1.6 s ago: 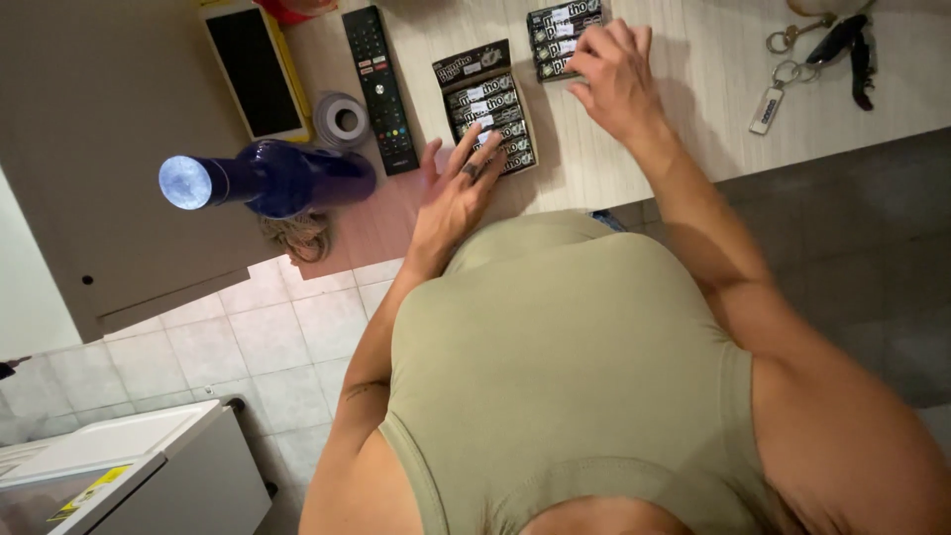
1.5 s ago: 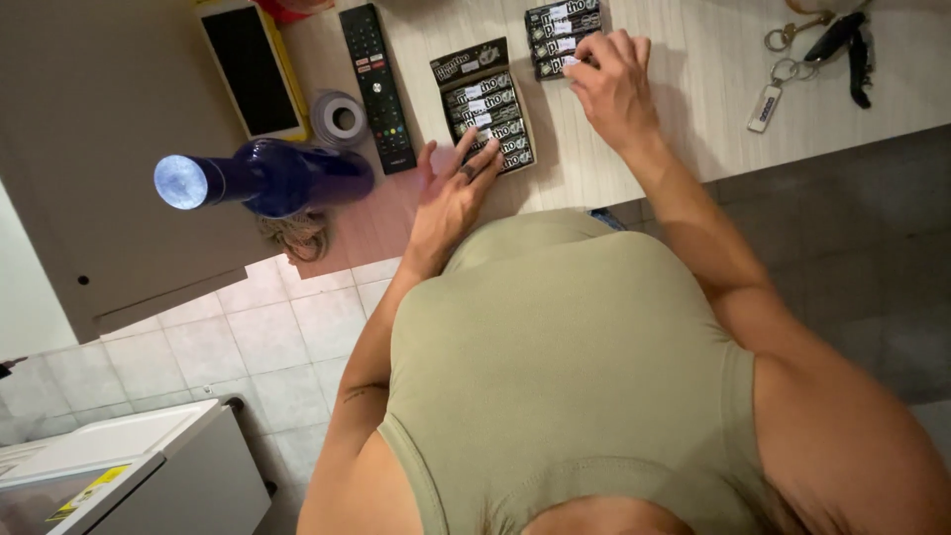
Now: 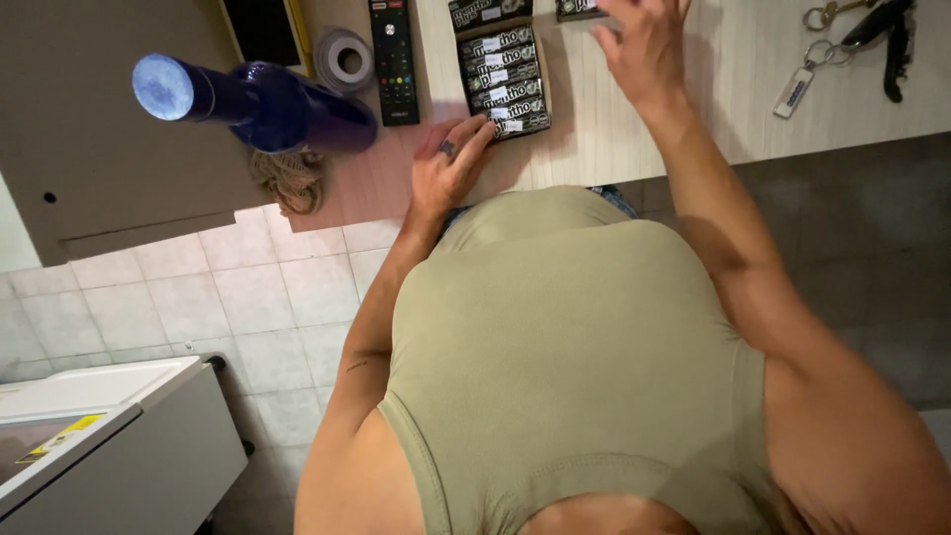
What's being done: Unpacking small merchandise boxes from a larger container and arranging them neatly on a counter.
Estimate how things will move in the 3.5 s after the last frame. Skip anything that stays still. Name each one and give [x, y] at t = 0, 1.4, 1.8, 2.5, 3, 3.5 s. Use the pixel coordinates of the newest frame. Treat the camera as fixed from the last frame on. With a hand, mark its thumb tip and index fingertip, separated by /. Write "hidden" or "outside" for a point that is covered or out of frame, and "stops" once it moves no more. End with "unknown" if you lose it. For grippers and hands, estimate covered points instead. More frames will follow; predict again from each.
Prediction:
black Mentho candy stick: hidden [583, 0] [553, 47] hidden hidden hidden
left hand: [489, 138]/[492, 125] [492, 138]/[492, 123] [491, 140]/[491, 123] [492, 137]/[491, 121] [494, 138]/[489, 122] [537, 122]/[452, 57]
right hand: [593, 25]/[603, 7] [593, 6]/[608, 14] [547, 51]/[556, 33] unknown

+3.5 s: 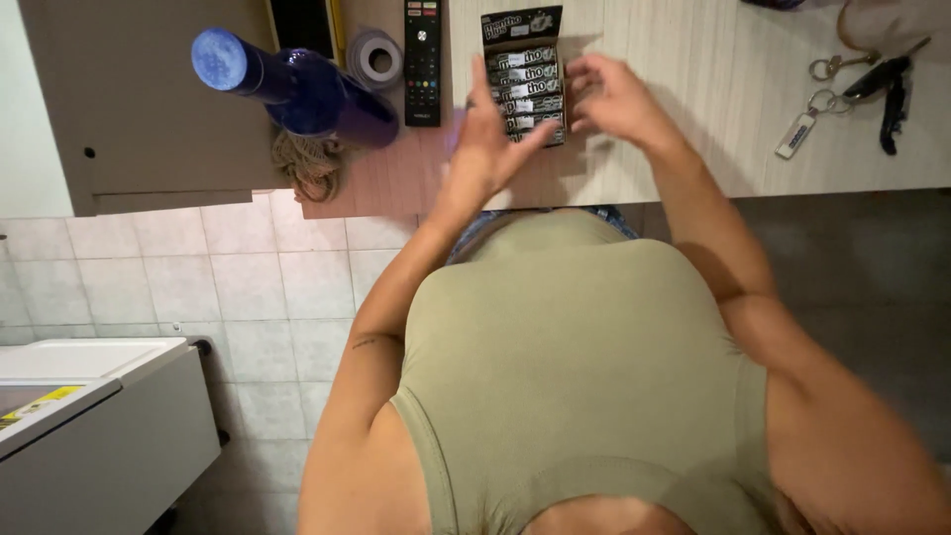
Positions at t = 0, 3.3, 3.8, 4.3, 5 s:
right hand: [591, 96]/[570, 65] [652, 86]/[651, 67] [667, 101]/[667, 82] [675, 92]/[675, 64] [647, 102]/[650, 80]

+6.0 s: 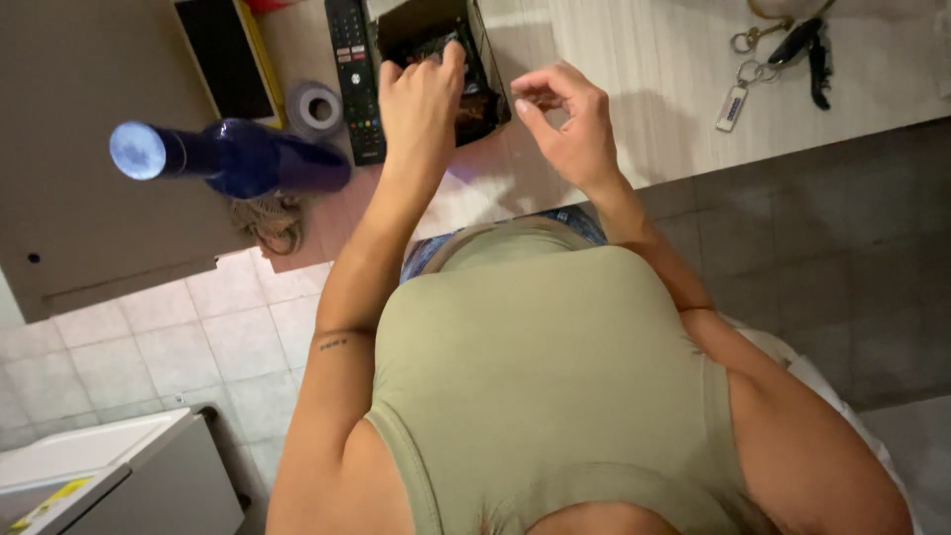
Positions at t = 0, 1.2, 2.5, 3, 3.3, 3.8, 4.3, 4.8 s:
black Rocklets candy packet: hidden [460, 33] [546, 39] [550, 49] hidden hidden hidden hidden
black Rocklets candy packet: hidden hidden hidden [540, 9] [544, 35] [544, 35] hidden hidden
black Rocklets candy packet: hidden hidden hidden hidden hidden [487, 49] [554, 39] [548, 38]
left hand: [432, 90]/[447, 73] [451, 46]/[440, 27] [430, 51]/[435, 31] [426, 43]/[437, 10] [428, 56]/[436, 47] [445, 62]/[457, 52] [444, 98]/[454, 75] [446, 98]/[451, 91]
right hand: [518, 104]/[511, 90] [559, 41]/[590, 13] [564, 21]/outside outside [558, 29]/[575, 12] [522, 64]/[536, 6] [574, 18]/[600, 3] [560, 12]/[588, 14]

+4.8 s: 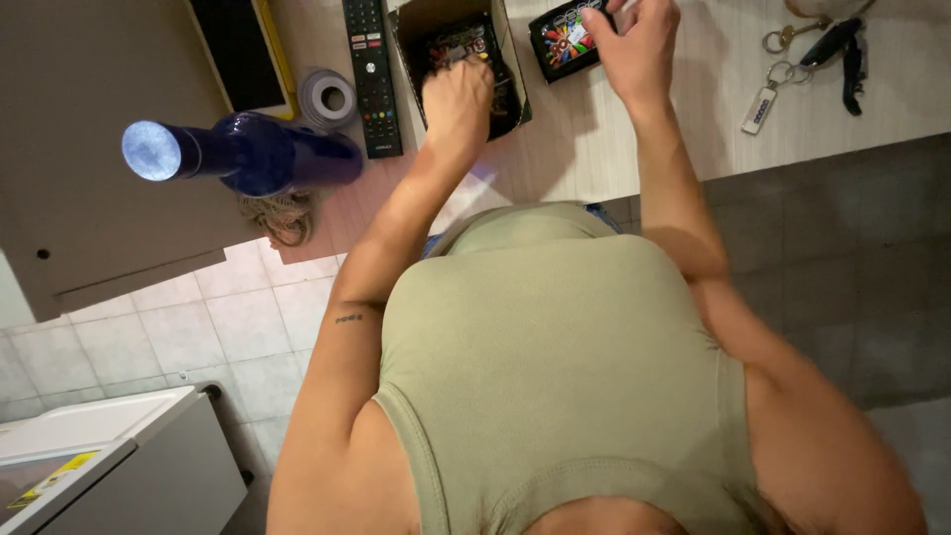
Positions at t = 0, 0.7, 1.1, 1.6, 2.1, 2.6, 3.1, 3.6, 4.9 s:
black Rocklets candy packet: hidden hidden hidden hidden [542, 70] [571, 32] [574, 37] hidden hidden
black Rocklets candy packet: hidden hidden hidden hidden hidden hidden hidden [540, 43] [575, 36]
left hand: [462, 92]/[467, 85] [491, 44]/[489, 44] [469, 103]/[484, 103] [462, 92]/[474, 83] [529, 79]/[514, 60] [465, 105]/[482, 102] [466, 98]/[478, 94] [508, 53]/[497, 38] [474, 89]/[480, 93]

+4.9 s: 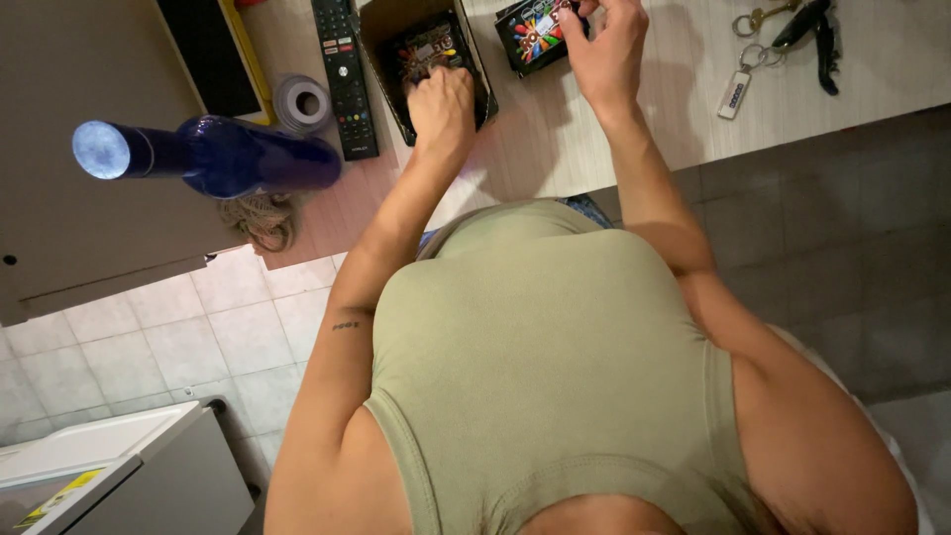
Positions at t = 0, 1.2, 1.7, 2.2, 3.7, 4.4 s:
black Rocklets candy packet: hidden [499, 56] [543, 25] [541, 31] stops
left hand: [449, 90]/[456, 94] [491, 58]/[459, 34] [435, 51]/[436, 40] [430, 58]/[436, 49] [416, 71]/[431, 64] [497, 59]/[508, 53]
right hand: [562, 6]/[584, 17] [512, 52]/[516, 38] [568, 7]/[600, 3] [550, 20]/[582, 14] [567, 72]/[575, 61] [623, 44]/outside

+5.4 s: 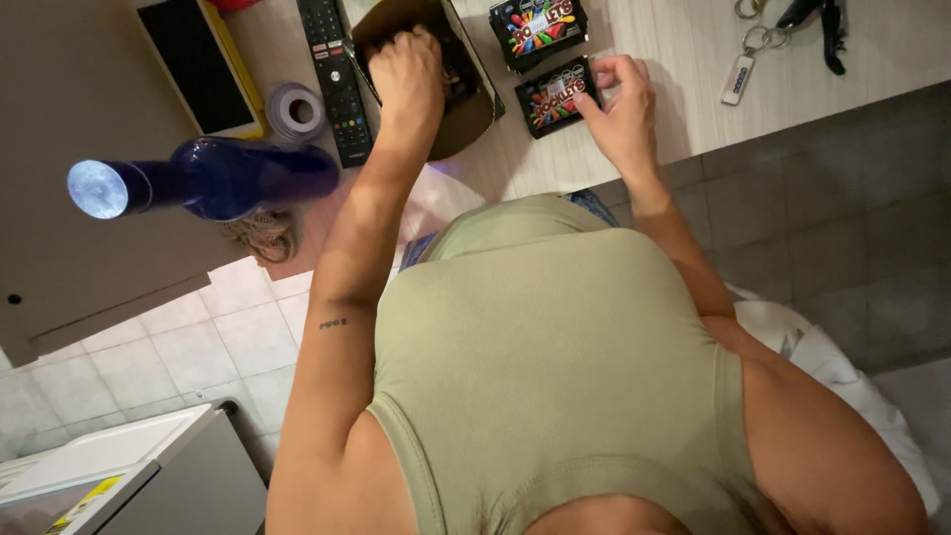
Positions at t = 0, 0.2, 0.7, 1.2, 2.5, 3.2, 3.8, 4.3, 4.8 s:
open cardboard candy box: [428, 77] [428, 77] [428, 77] [428, 77] [428, 77] [428, 77] [448, 72] [461, 80] [453, 73]
black Rocklets candy packet: hidden hidden [442, 42] [550, 72] hidden hidden hidden hidden hidden
black Rocklets candy packet: hidden hidden [435, 54] [463, 91] [600, 93] [526, 98] [464, 114] stops
left hand: [422, 53]/[416, 38] [419, 53]/[424, 56] [450, 64]/[416, 32] [451, 73]/[449, 80] [584, 115]/[558, 63] [489, 131]/[476, 118] [451, 143]/[430, 125] [458, 146]/[439, 133] [457, 153]/[437, 123]
right hand: [582, 97]/[594, 73] [582, 93]/[595, 70] [552, 70]/[564, 45] [573, 52]/[588, 32] [604, 98]/[627, 49] [547, 84]/[546, 74] [449, 83]/[432, 76] [462, 99]/[444, 95] [555, 57]/[557, 53]

